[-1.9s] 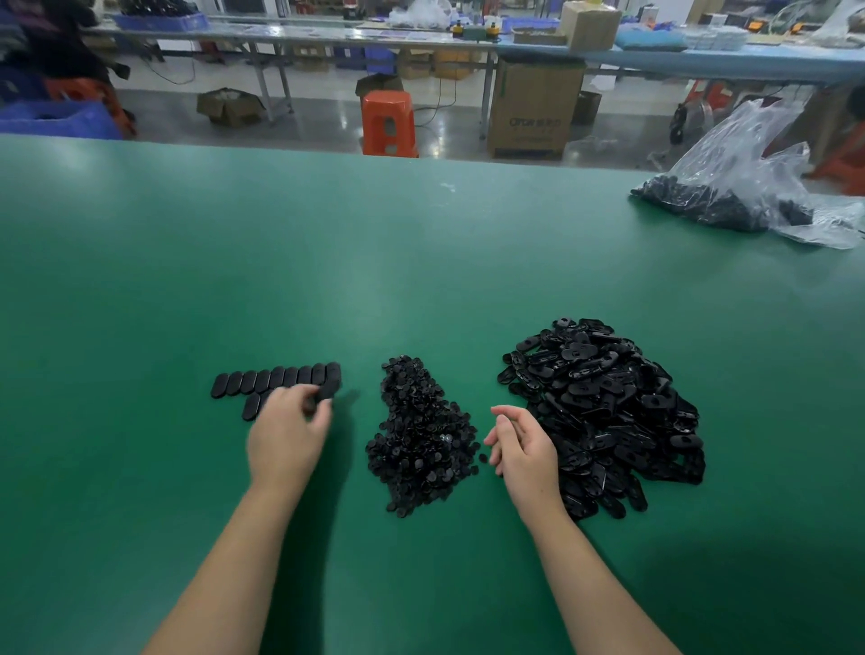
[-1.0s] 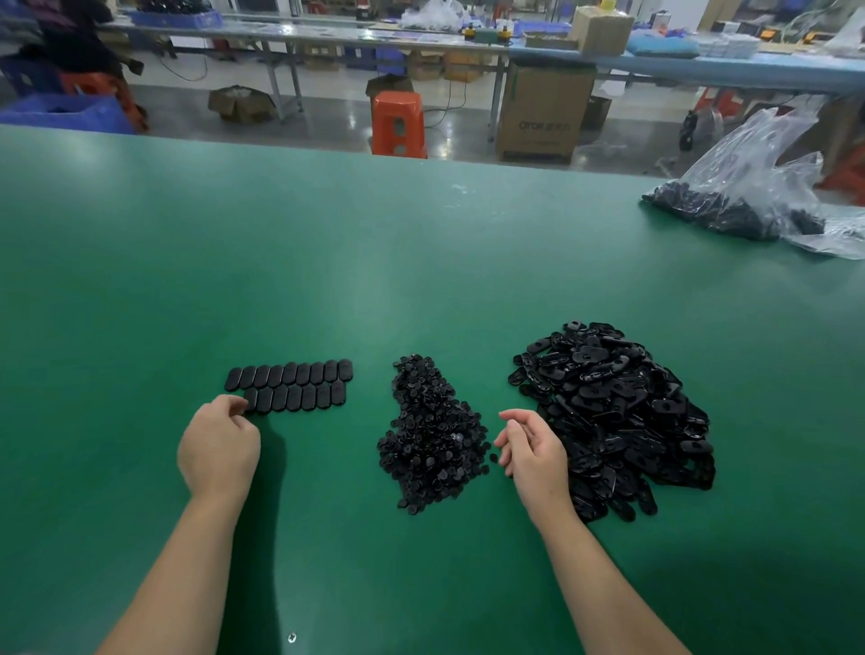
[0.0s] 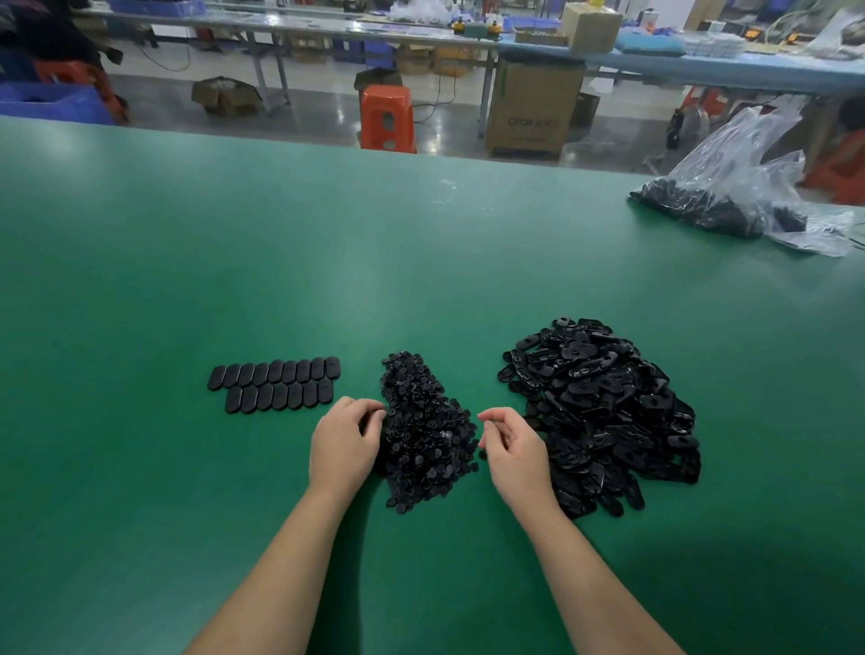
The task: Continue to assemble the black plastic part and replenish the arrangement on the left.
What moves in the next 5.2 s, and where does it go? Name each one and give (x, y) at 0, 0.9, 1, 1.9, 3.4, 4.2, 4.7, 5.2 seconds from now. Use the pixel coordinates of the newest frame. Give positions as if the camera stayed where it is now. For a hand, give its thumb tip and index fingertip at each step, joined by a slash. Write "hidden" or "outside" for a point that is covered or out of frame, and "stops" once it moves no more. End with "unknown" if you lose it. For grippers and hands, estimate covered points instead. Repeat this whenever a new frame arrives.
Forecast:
black oval plastic part: hidden (527, 429) (528, 429) (498, 400) (496, 409) (482, 412) stops
small black plastic insert: hidden hidden hidden hidden (368, 406) (454, 405) hidden hidden
left hand: (377, 410)/(381, 409) (383, 416)/(382, 416) (384, 416)/(384, 418) (367, 408)/(371, 409) (366, 407)/(372, 406) (454, 408)/(458, 401) (469, 415)/(478, 417) (480, 420)/(473, 417)
right hand: (490, 425)/(477, 423) (522, 429)/(528, 418) (523, 427)/(529, 417) (506, 406)/(503, 405) (497, 406)/(495, 395) (493, 419)/(481, 411) (487, 423)/(475, 414) (488, 423)/(479, 418)

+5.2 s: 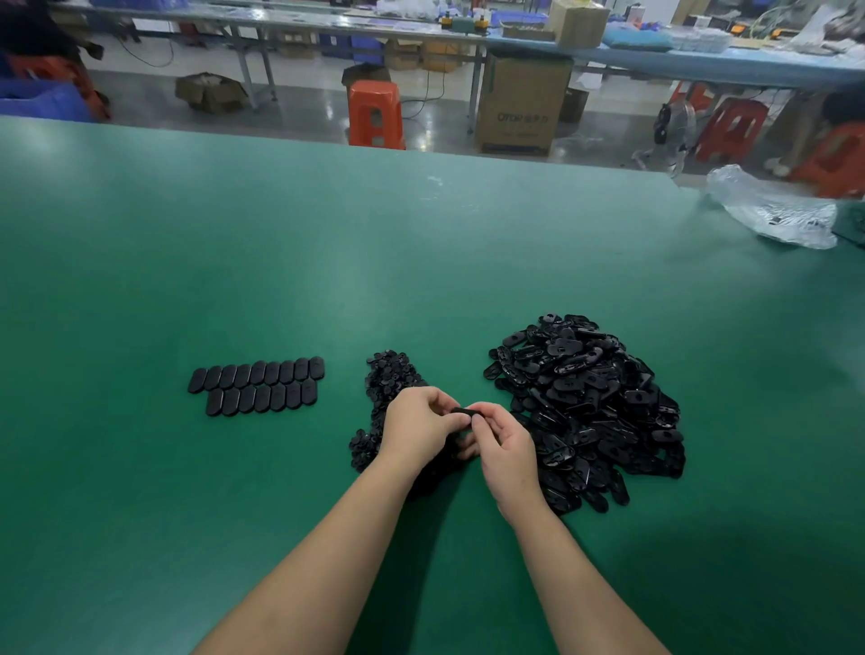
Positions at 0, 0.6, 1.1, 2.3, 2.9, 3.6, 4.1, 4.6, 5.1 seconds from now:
black oval plastic part: (466, 412) (471, 412) (471, 413) (340, 390) (192, 409) (196, 404) stops
left hand: (465, 418)/(458, 416) (463, 414)/(465, 416) (465, 414)/(463, 417) (338, 406)/(332, 392) (188, 419)/(182, 417) (195, 409)/(202, 392) (354, 411)/(364, 403) (363, 413)/(363, 406) (352, 421)/(362, 413)
right hand: (473, 421)/(464, 416) (475, 418)/(469, 415) (475, 419)/(468, 416) (478, 413)/(468, 409) (476, 416)/(465, 416) (475, 416)/(465, 419) (472, 420)/(461, 419) (500, 405)/(491, 400) (509, 411)/(512, 403)

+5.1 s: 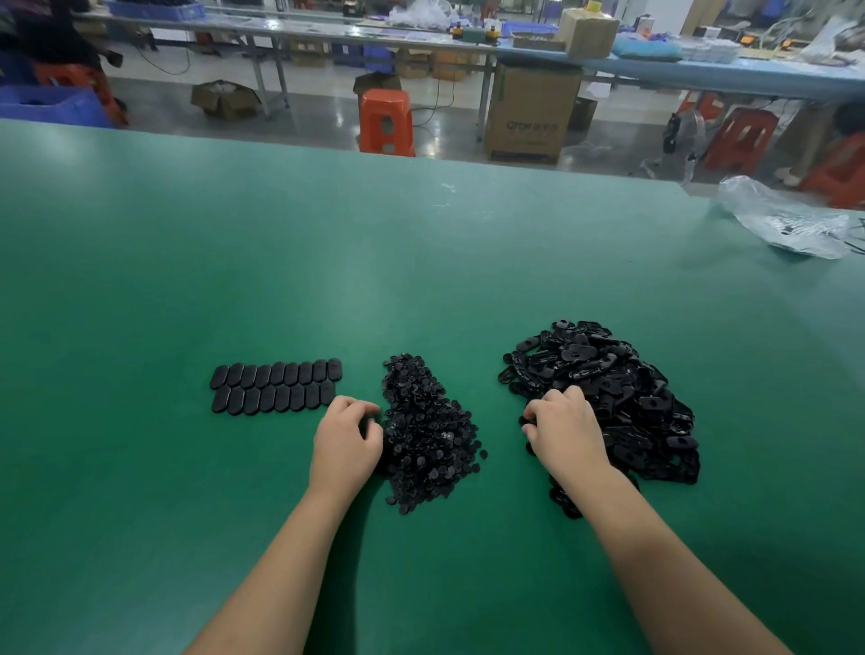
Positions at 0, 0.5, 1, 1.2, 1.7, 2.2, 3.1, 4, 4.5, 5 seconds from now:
black oval plastic part: (527, 420) (507, 401) (498, 404) (482, 404) (479, 398) (501, 406) (491, 403) stops
small black plastic insert: hidden hidden hidden hidden hidden (379, 409) (406, 397) hidden hidden hidden
left hand: (369, 422)/(379, 414) (374, 416)/(382, 407) (384, 418)/(387, 416) (386, 418)/(388, 419) (377, 414)/(382, 402) (378, 414)/(384, 404) (401, 395)/(404, 394) (481, 404)/(486, 405) stops
right hand: (524, 415)/(526, 407) (504, 401)/(505, 380) (498, 406)/(492, 395) (482, 405)/(477, 395) (492, 406)/(487, 384) (503, 418)/(498, 398) (497, 414)/(497, 396) (498, 413)/(493, 405) stops

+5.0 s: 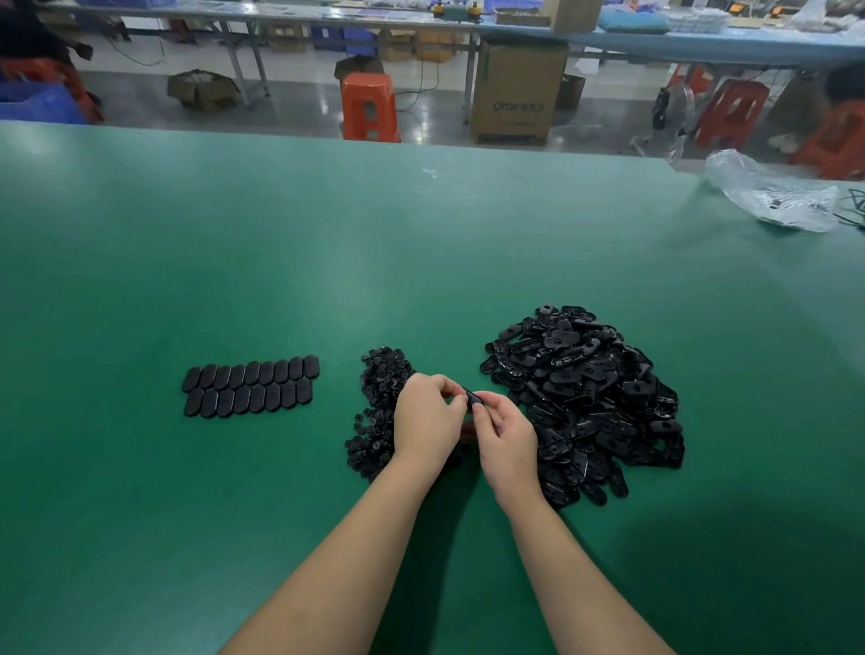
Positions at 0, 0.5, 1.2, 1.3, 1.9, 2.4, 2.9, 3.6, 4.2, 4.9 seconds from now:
black oval plastic part: (473, 398) (473, 402) (474, 402) (475, 402) (470, 404) (297, 417) stops
left hand: (456, 393)/(460, 398) (469, 405)/(464, 403) (464, 407)/(462, 408) (464, 406)/(462, 408) (464, 407)/(471, 392) (298, 423)/(287, 425) (303, 416)/(284, 431) (350, 417)/(357, 411) (357, 417)/(356, 423) (341, 416)/(340, 432)
right hand: (476, 407)/(471, 398) (478, 407)/(471, 399) (480, 408)/(469, 398) (479, 407)/(470, 398) (480, 404)/(471, 397) (480, 404)/(468, 399) (476, 406)/(464, 405) (473, 410)/(462, 408) (468, 412)/(457, 412) (522, 441)/(511, 413)

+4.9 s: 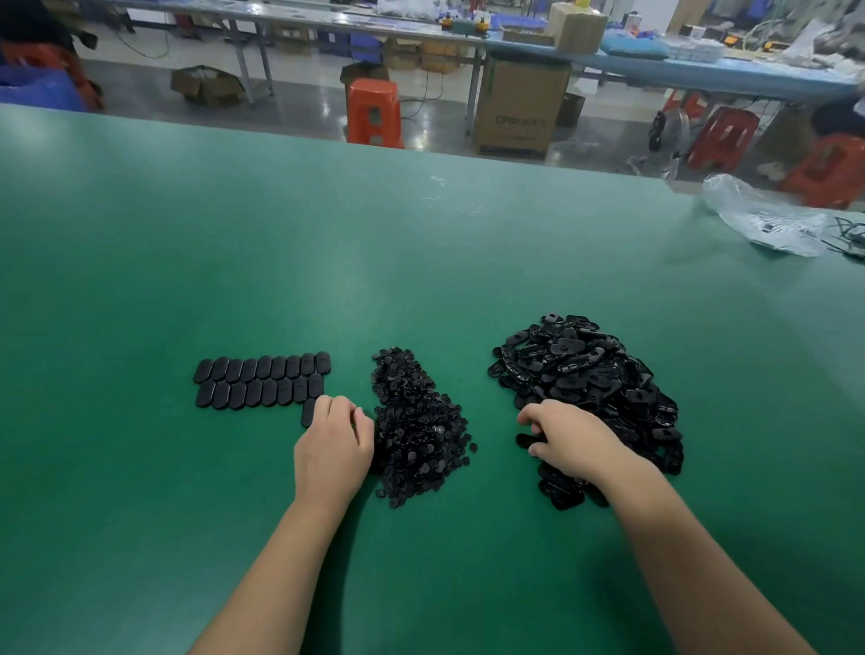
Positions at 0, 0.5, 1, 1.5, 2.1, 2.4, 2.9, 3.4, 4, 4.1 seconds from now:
black oval plastic part: (530, 440) (510, 403) (484, 408) (493, 402) (474, 408) (477, 409) (480, 408) (476, 408) (483, 409) (485, 409)
left hand: (353, 413)/(352, 427) (366, 409)/(361, 425) (371, 419)/(368, 421) (357, 423)/(372, 402) (446, 401)/(455, 395) (462, 411)/(465, 413) (469, 404)/(474, 407) (480, 413)/(470, 408) (472, 410)/(472, 412) (474, 408)/(473, 410)
right hand: (528, 443)/(518, 416) (512, 405)/(501, 390) (496, 407)/(486, 406) (497, 410)/(488, 397) (486, 413)/(477, 406) (487, 418)/(477, 404) (485, 415)/(476, 407) stops

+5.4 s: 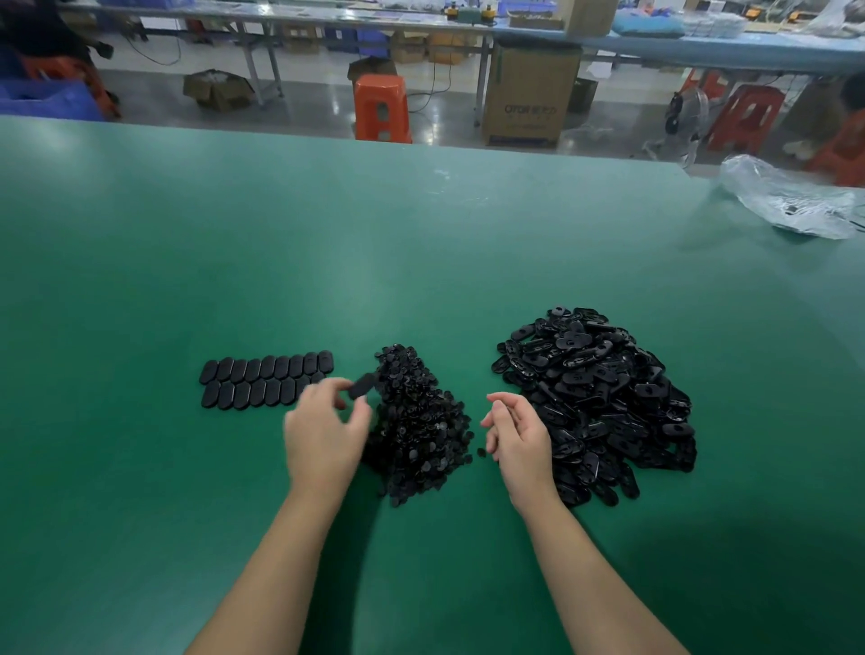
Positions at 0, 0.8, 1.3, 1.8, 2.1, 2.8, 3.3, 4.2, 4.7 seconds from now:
black oval plastic part: (362, 386) (294, 414) stops
black oval plastic part: hidden hidden hidden (551, 429) (557, 439) (526, 403) (501, 419) (519, 403) (499, 397)
left hand: (360, 398)/(351, 386) (295, 415)/(293, 419) (352, 423)/(366, 410) (373, 417)/(375, 418) (365, 424)/(375, 420) (368, 423)/(375, 425) (369, 422)/(375, 419) (364, 419)/(375, 395) (358, 416)/(366, 406)
right hand: (496, 406)/(486, 402) (493, 408)/(481, 410) (489, 406)/(477, 407) (551, 427)/(541, 414) (551, 445)/(550, 424) (520, 405)/(533, 407) (504, 420)/(507, 424) (517, 412)/(510, 389) (499, 396)/(497, 396)

